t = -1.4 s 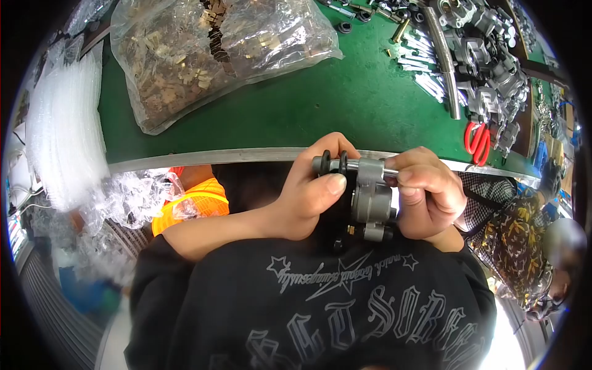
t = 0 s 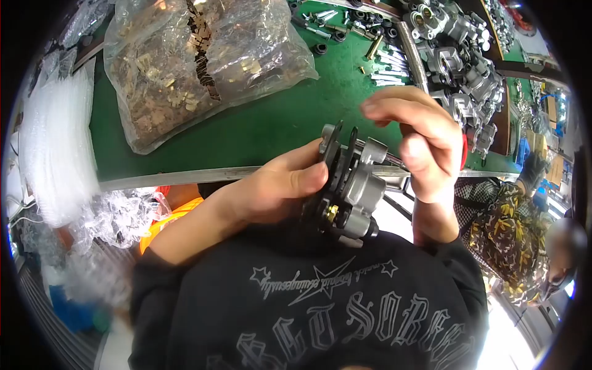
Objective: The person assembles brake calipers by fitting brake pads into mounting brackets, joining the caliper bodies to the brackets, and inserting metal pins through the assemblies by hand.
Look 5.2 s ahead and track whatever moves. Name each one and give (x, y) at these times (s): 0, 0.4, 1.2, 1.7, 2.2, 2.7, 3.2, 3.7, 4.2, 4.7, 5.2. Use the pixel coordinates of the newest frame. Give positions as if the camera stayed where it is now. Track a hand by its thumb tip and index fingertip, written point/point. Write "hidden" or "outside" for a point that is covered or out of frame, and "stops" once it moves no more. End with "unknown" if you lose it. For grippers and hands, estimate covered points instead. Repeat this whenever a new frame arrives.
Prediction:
silver brake caliper with black bracket: (352, 188) (343, 185) (348, 206) (368, 207) (372, 217) (342, 229) (331, 219) (338, 203) (348, 212) (361, 216) (356, 220)
thin metal pin: (394, 162) hidden hidden hidden hidden (385, 208) (387, 212) (380, 182) (386, 207) (386, 209) (381, 225)
left hand: (330, 170)/(363, 146) (328, 136)/(363, 152) (353, 163)/(362, 173) (372, 172)/(386, 191) (384, 184)/(381, 220) (361, 209)/(354, 197) (323, 203)/(337, 184) (338, 159)/(336, 167) (354, 187)/(344, 182) (369, 198)/(354, 189) (361, 217)/(356, 197)
right hand: (412, 149)/(376, 112) (362, 132)/(352, 116) (372, 147)/(366, 128) (387, 171)/(385, 140) (394, 191)/(393, 152) (393, 247)/(373, 177) (366, 227)/(392, 184) (375, 192)/(392, 172) (371, 223)/(393, 216) (389, 220)/(394, 224) (378, 227)/(388, 236)

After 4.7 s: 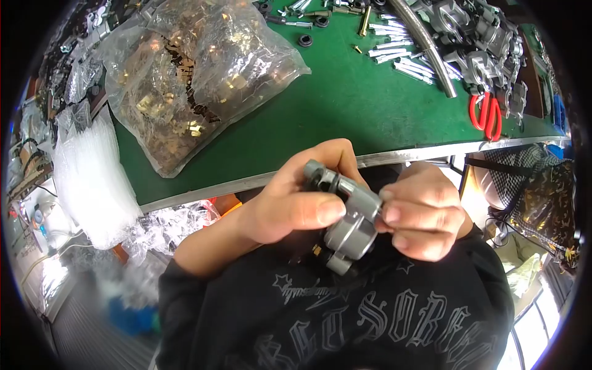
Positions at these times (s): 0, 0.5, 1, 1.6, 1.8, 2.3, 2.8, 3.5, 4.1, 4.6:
silver brake caliper with black bracket: (347, 225) (344, 228) (349, 219) (370, 143) (364, 147) (356, 163) (342, 116) (330, 105) (354, 88) (362, 98)
thin metal pin: (382, 213) (380, 230) (389, 212) (403, 111) (401, 115) (397, 129) hidden hidden hidden hidden
left hand: (338, 212)/(348, 191) (341, 228)/(351, 200) (347, 231)/(350, 193) (372, 142)/(350, 127) (363, 151)/(339, 130) (338, 153)/(340, 134) (290, 77)/(348, 71) (289, 86)/(318, 81) (304, 86)/(337, 73) (275, 149)/(264, 138)
right hand: (387, 224)/(392, 230) (379, 231)/(387, 243) (383, 214)/(400, 208) (400, 113)/(389, 99) (391, 119)/(389, 105) (403, 133)/(408, 130) (463, 85)/(440, 83) (353, 107)/(363, 66) (399, 114)/(381, 41) (442, 71)/(403, 64)

